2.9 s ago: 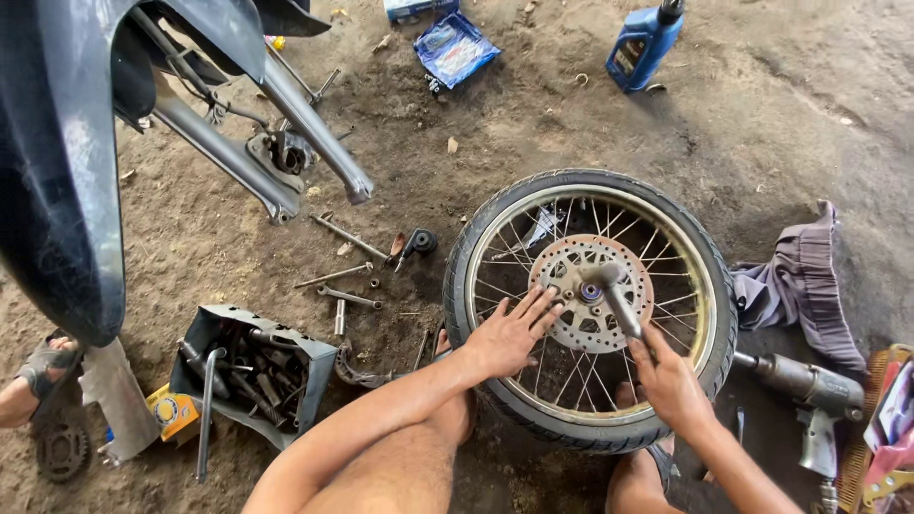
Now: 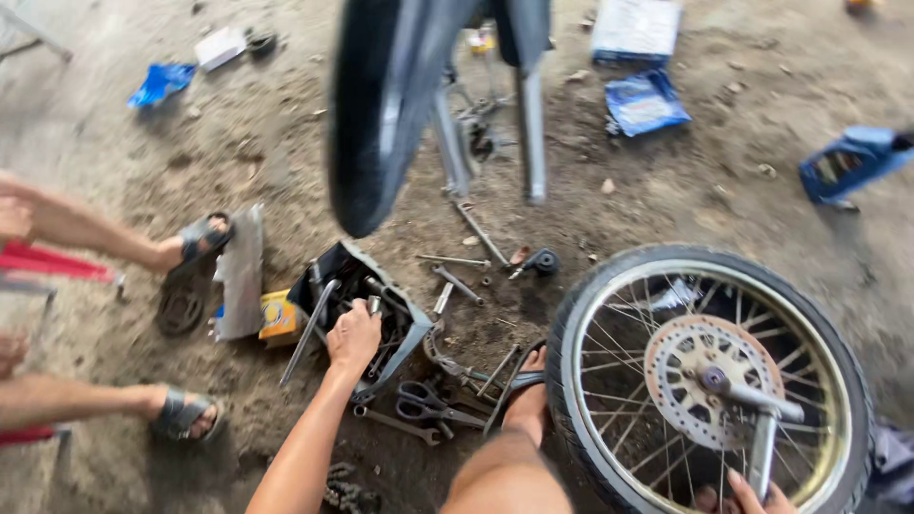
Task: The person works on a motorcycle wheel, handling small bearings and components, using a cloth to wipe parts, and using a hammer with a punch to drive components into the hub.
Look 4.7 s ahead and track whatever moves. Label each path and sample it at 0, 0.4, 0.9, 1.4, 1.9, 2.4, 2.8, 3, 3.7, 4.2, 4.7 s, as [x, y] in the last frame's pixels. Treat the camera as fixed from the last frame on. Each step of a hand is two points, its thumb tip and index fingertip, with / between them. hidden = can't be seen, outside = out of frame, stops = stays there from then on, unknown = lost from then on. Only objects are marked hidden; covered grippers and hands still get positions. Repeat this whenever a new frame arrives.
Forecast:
metal hammer: [764, 435] [777, 439] [789, 447] [836, 465] [822, 458] [848, 430] [806, 411] [840, 412] [871, 411] [848, 416] [867, 420]
steel socket used as a punch: [374, 306] [563, 270] [754, 359] [747, 374] [756, 376] [743, 371] [734, 376] [738, 371] stops
left hand: [379, 313]/[367, 312] [573, 283]/[561, 266] [745, 369]/[776, 356] [745, 388]/[768, 367] [751, 382]/[768, 368] [738, 381]/[753, 364] [725, 385]/[754, 366] [728, 383]/[753, 361] [745, 383]/[759, 362] [748, 382]/[754, 368] [751, 383]/[758, 359]
right hand: [729, 472]/[729, 494] [740, 475]/[746, 494] [761, 477]/[767, 498] [793, 482]/[790, 497] [788, 481]/[782, 494] [825, 490]/[840, 485] [812, 462]/[822, 415] [844, 473]/[859, 427] [873, 483]/[905, 424] [849, 479]/[854, 430] [864, 479]/[881, 428]

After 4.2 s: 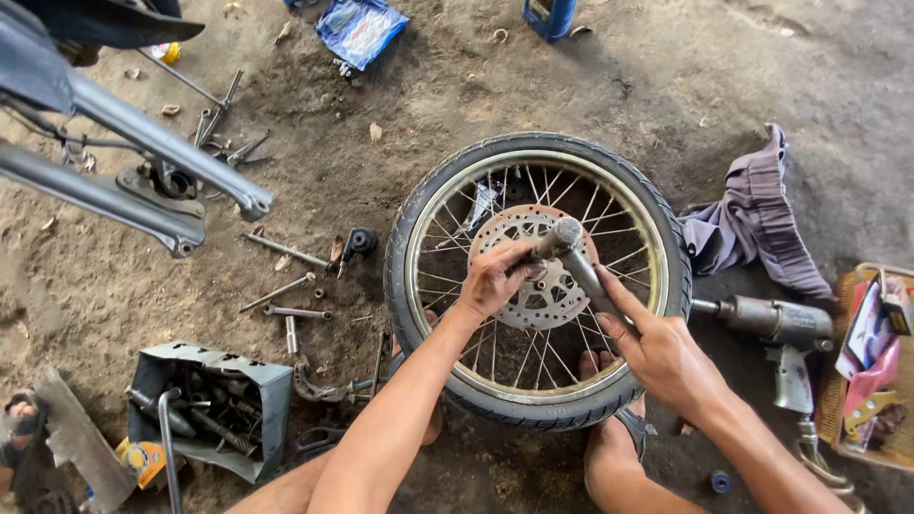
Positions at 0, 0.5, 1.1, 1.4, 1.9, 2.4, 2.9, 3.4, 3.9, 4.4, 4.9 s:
metal hammer: [583, 271] [602, 262] [606, 226] [566, 267] [587, 258] [576, 277] [600, 232] [579, 268] [585, 267] [599, 243] [574, 271]
right hand: [602, 331]/[596, 278] [616, 319]/[616, 261] [624, 310]/[641, 233] [591, 315]/[584, 265] [613, 320]/[612, 250] [598, 321]/[595, 271] [625, 314]/[638, 238] [611, 303]/[621, 237] [614, 308]/[631, 242] [622, 310]/[628, 236] [601, 319]/[595, 266]

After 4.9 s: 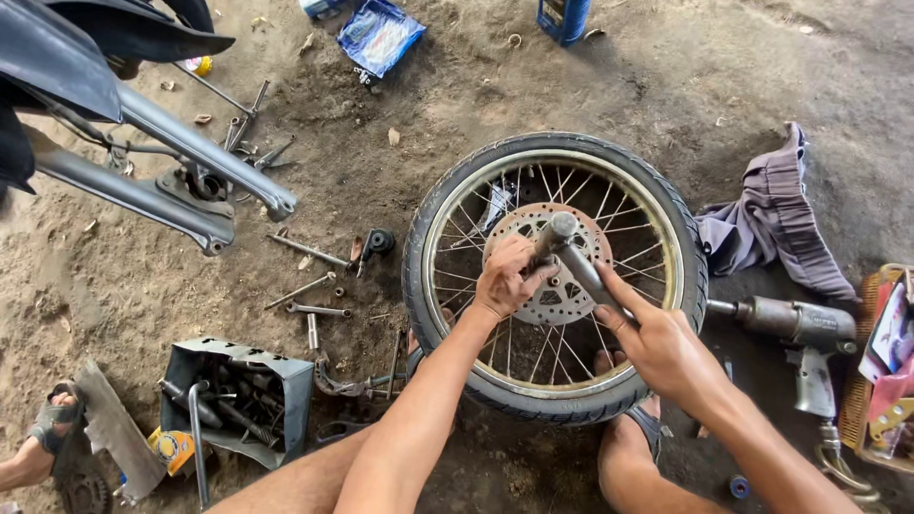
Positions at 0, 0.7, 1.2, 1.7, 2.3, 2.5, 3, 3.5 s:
metal hammer: [578, 266] [586, 266] [606, 240] [606, 225] [617, 302] [675, 368] [686, 414] [678, 407]
steel socket used as a punch: [537, 261] [537, 264] [544, 254] [540, 262] [490, 239] [499, 229] [548, 454] [484, 471]
left hand: [555, 266]/[544, 260] [549, 264]/[539, 260] [549, 261]/[541, 245] [555, 268]/[548, 254] [534, 247]/[523, 243] [529, 245]/[527, 241] [529, 464]/[535, 447] [364, 292]/[352, 297]
right hand: [605, 312]/[601, 262] [602, 313]/[596, 272] [613, 302]/[617, 247] [630, 295]/[632, 234] [665, 364]/[670, 325] [704, 416]/[730, 379] [578, 372]/[602, 339] unknown

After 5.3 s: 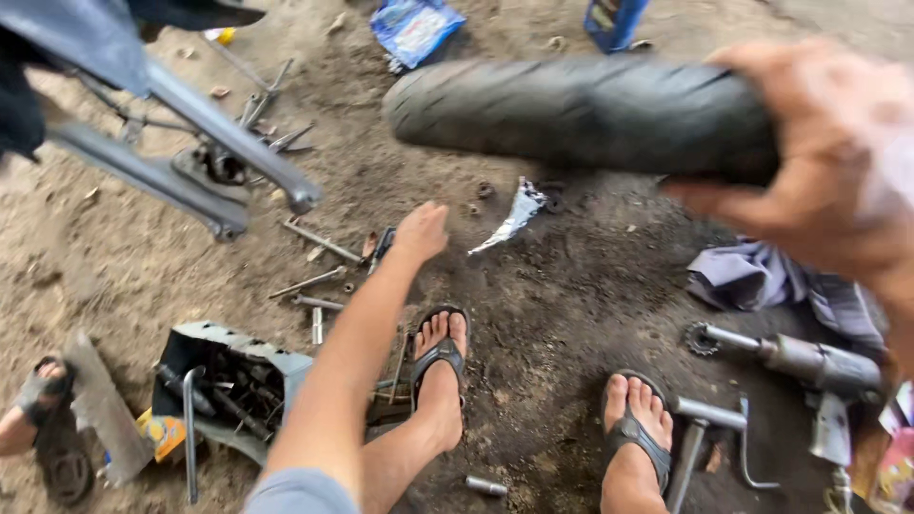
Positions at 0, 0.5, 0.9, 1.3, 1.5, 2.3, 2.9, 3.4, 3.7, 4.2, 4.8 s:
spoked motorcycle wheel with brake disc: [607, 119] [567, 286] [567, 296] stops
purple-grey cloth: [778, 281] [778, 281] [778, 281] [773, 242] [800, 254] [602, 375] [588, 405] [600, 393] stops
small metal spacer ring: hidden hidden hidden [492, 310] [504, 325] [541, 382] [533, 371] [543, 375] [543, 373] [561, 379] hidden
left hand: [440, 229]/[444, 222] [344, 386]/[348, 374] [434, 337]/[430, 322] [485, 338]/[496, 286] [496, 358]/[510, 303] [548, 378]/[541, 397] [533, 398]/[531, 367] [537, 402]/[540, 361] [542, 407]/[542, 356] [564, 407]/[568, 365] [591, 415]/[601, 346]
right hand: [633, 297]/[658, 235] [580, 424]/[545, 392] [566, 421]/[567, 388] [773, 271]/[802, 276] [836, 258]/[826, 284] [571, 409]/[559, 383] [551, 402]/[533, 357] [647, 358]/[617, 337] [680, 341]/[633, 348] [581, 379]/[573, 336] [577, 364]/[560, 351]

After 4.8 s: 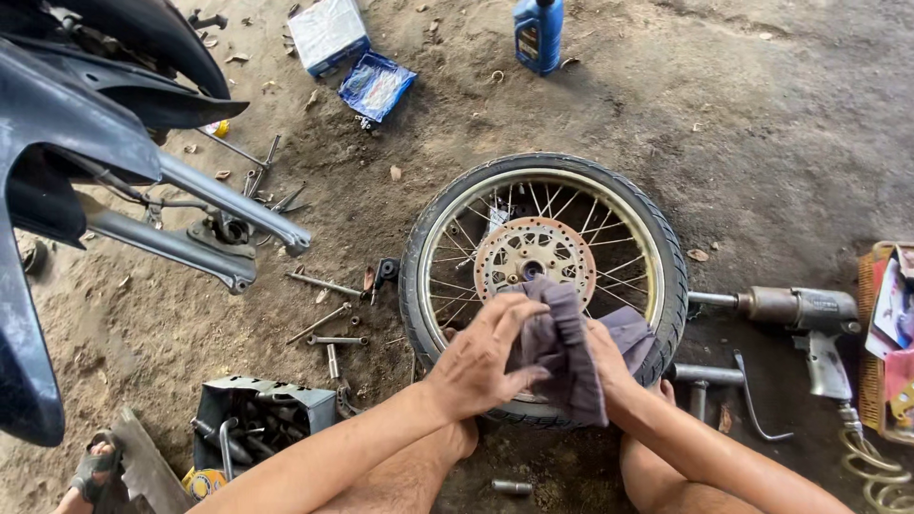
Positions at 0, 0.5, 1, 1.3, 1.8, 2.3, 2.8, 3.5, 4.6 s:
purple-grey cloth: [568, 350] [573, 361] [566, 362] [556, 358] [564, 339] [564, 334] [555, 347] [560, 346] [556, 335]
small metal spacer ring: hidden hidden hidden hidden [526, 346] [529, 343] [526, 338] [531, 341] [520, 321]
left hand: [548, 366]/[543, 304] [539, 355]/[531, 301] [527, 350]/[520, 298] [513, 346]/[516, 333] [538, 368]/[535, 326] [525, 352]/[522, 339] [519, 351]/[524, 333] [528, 340]/[526, 341] [520, 324]/[519, 322]
right hand: [544, 334]/[530, 327] [554, 332]/[541, 317] [551, 338]/[544, 342] [540, 343]/[538, 325] [540, 341]/[538, 323] [556, 332]/[548, 321] [539, 342]/[531, 320] [542, 334]/[543, 310] [529, 340]/[536, 306]

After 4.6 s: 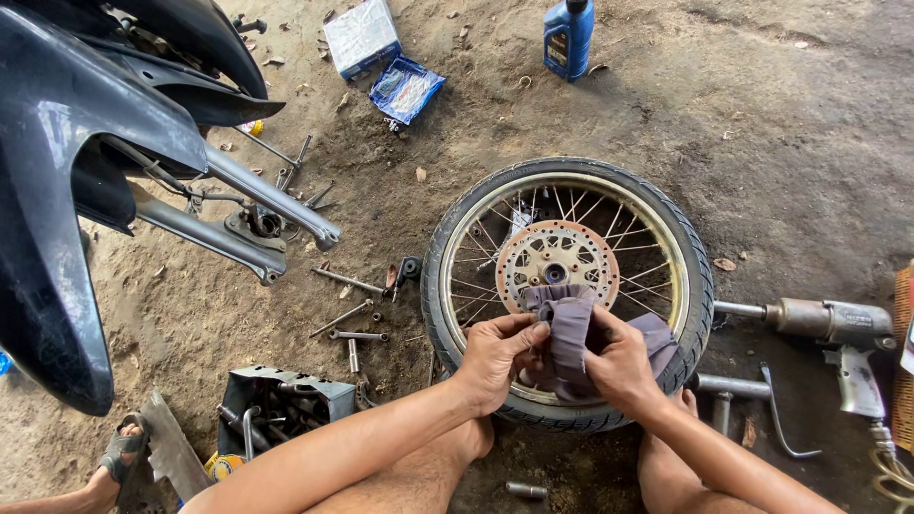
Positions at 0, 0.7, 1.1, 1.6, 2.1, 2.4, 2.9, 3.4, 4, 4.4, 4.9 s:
purple-grey cloth: [578, 340] [824, 234] [815, 236] stops
small metal spacer ring: [546, 321] [539, 337] [544, 350] [534, 372] [552, 391] hidden hidden hidden hidden hidden hidden
green grease jar: hidden hidden outside outside outside [777, 442] [584, 371] [516, 356] [548, 383] [515, 343] [477, 302]
dark round jar lid: hidden hidden outside outside outside [854, 478] [628, 382] [608, 444] [580, 439] [577, 441] [594, 349]
left hand: [546, 324]/[544, 323] [546, 355]/[538, 312] [551, 368]/[550, 332] [539, 394]/[544, 364] [550, 409]/[557, 378] [577, 346]/[573, 363] [562, 409]/[561, 326] [480, 361]/[488, 356] [519, 393]/[538, 368] [486, 350]/[501, 351] [457, 307]/[454, 327]
right hand: [554, 341]/[562, 308] [829, 331]/[777, 302] [779, 323]/[784, 307] outside outside [785, 476]/[842, 441] [606, 404]/[622, 345] [611, 502]/[574, 362] [553, 477]/[563, 385] [579, 439]/[552, 349] [547, 339]/[559, 283]

